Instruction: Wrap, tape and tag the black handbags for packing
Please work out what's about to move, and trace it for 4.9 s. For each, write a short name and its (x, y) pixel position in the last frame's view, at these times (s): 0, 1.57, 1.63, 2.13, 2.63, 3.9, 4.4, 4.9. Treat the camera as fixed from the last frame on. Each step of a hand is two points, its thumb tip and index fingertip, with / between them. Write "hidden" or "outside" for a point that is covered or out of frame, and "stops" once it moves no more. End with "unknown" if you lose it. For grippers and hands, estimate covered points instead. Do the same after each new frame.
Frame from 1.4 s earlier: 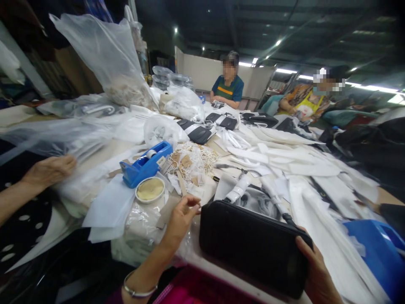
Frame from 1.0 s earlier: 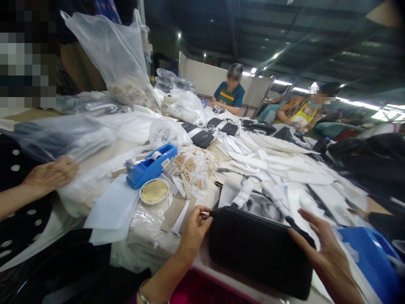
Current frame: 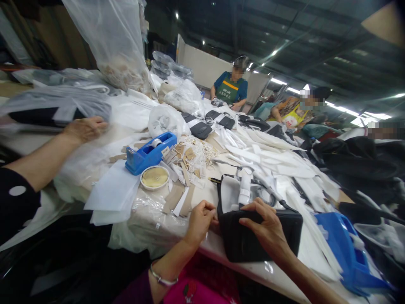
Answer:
black handbag with wrapped handles: (259, 225) (271, 226) (269, 224) (270, 222) (273, 224) (261, 221) stops
right hand: (242, 216)/(243, 215) (247, 231)/(252, 231) (247, 230)/(252, 230) (247, 221)/(252, 222) (250, 222)/(256, 223) (236, 214)/(239, 217) (230, 211)/(232, 211) (227, 211)/(230, 213)

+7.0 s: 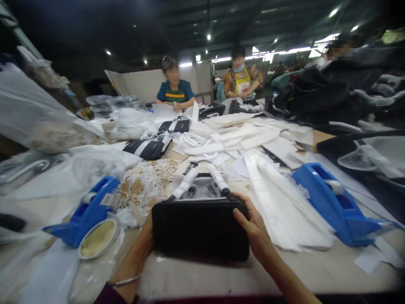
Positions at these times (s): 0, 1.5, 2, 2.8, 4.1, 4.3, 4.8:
left hand: (173, 199)/(178, 204) (165, 216)/(157, 208) (168, 217)/(163, 208) (169, 214)/(168, 206) (174, 210)/(176, 208) (175, 209)/(176, 206) (181, 207)/(177, 209)
right hand: (235, 210)/(234, 195) (226, 203)/(224, 206) (227, 204)/(228, 206) (233, 220)/(233, 202) (227, 209)/(232, 206) (227, 208)/(233, 211) (227, 207)/(233, 211)

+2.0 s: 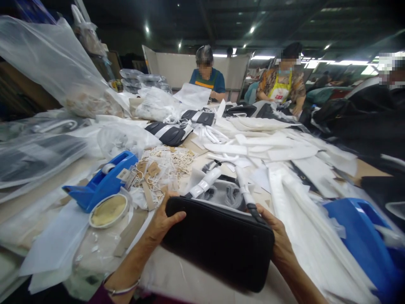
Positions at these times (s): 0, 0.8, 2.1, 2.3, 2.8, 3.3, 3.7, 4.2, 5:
left hand: (184, 212)/(179, 200) (185, 209)/(182, 199) (191, 207)/(191, 203) (192, 206)/(192, 201) (197, 205)/(191, 205) (196, 205)/(189, 202) (194, 203)/(188, 201) (195, 206)/(194, 193) (218, 219)/(231, 209)
right hand: (252, 218)/(251, 220) (260, 240)/(259, 218) (253, 225)/(256, 222) (252, 223)/(256, 227) (249, 220)/(253, 225) (255, 222)/(255, 227) (255, 220)/(257, 213) (254, 223)/(256, 213) (242, 194)/(238, 199)

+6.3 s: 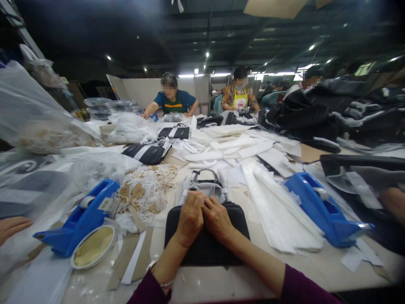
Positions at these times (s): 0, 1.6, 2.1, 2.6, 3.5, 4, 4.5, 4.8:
black handbag with wrapped handles: (207, 225) (206, 222) (206, 210) (207, 214) (209, 226) stops
white foam strip: hidden hidden hidden (205, 145) (269, 209) hidden hidden hidden
left hand: (197, 204)/(205, 195) (209, 223)/(216, 208) (210, 217)/(213, 209) unknown
right hand: (205, 210)/(201, 213) (219, 215)/(208, 206) (216, 154)/(211, 154) (204, 143)/(204, 143) (294, 212)/(282, 208) (243, 213)/(236, 212) (239, 216)/(239, 216) (237, 213)/(232, 209)

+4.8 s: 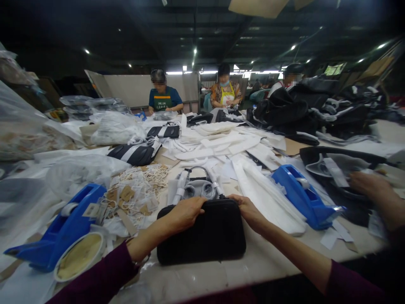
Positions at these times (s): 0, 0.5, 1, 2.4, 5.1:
black handbag with wrapped handles: (201, 222) (200, 222) (206, 221) (210, 220) (205, 218)
left hand: (203, 213)/(209, 206) (195, 208)/(201, 205) (200, 180)/(202, 183) (196, 178)/(200, 179) (203, 175)/(201, 181)
right hand: (227, 208)/(223, 204) (203, 209)/(195, 200) (200, 212)/(191, 210) (236, 187)/(240, 197) unknown

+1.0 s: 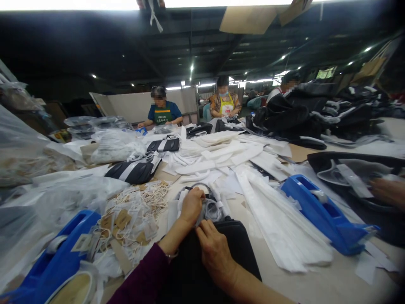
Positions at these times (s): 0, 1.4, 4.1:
right hand: (204, 238)/(194, 236) (244, 213)/(250, 224) unknown

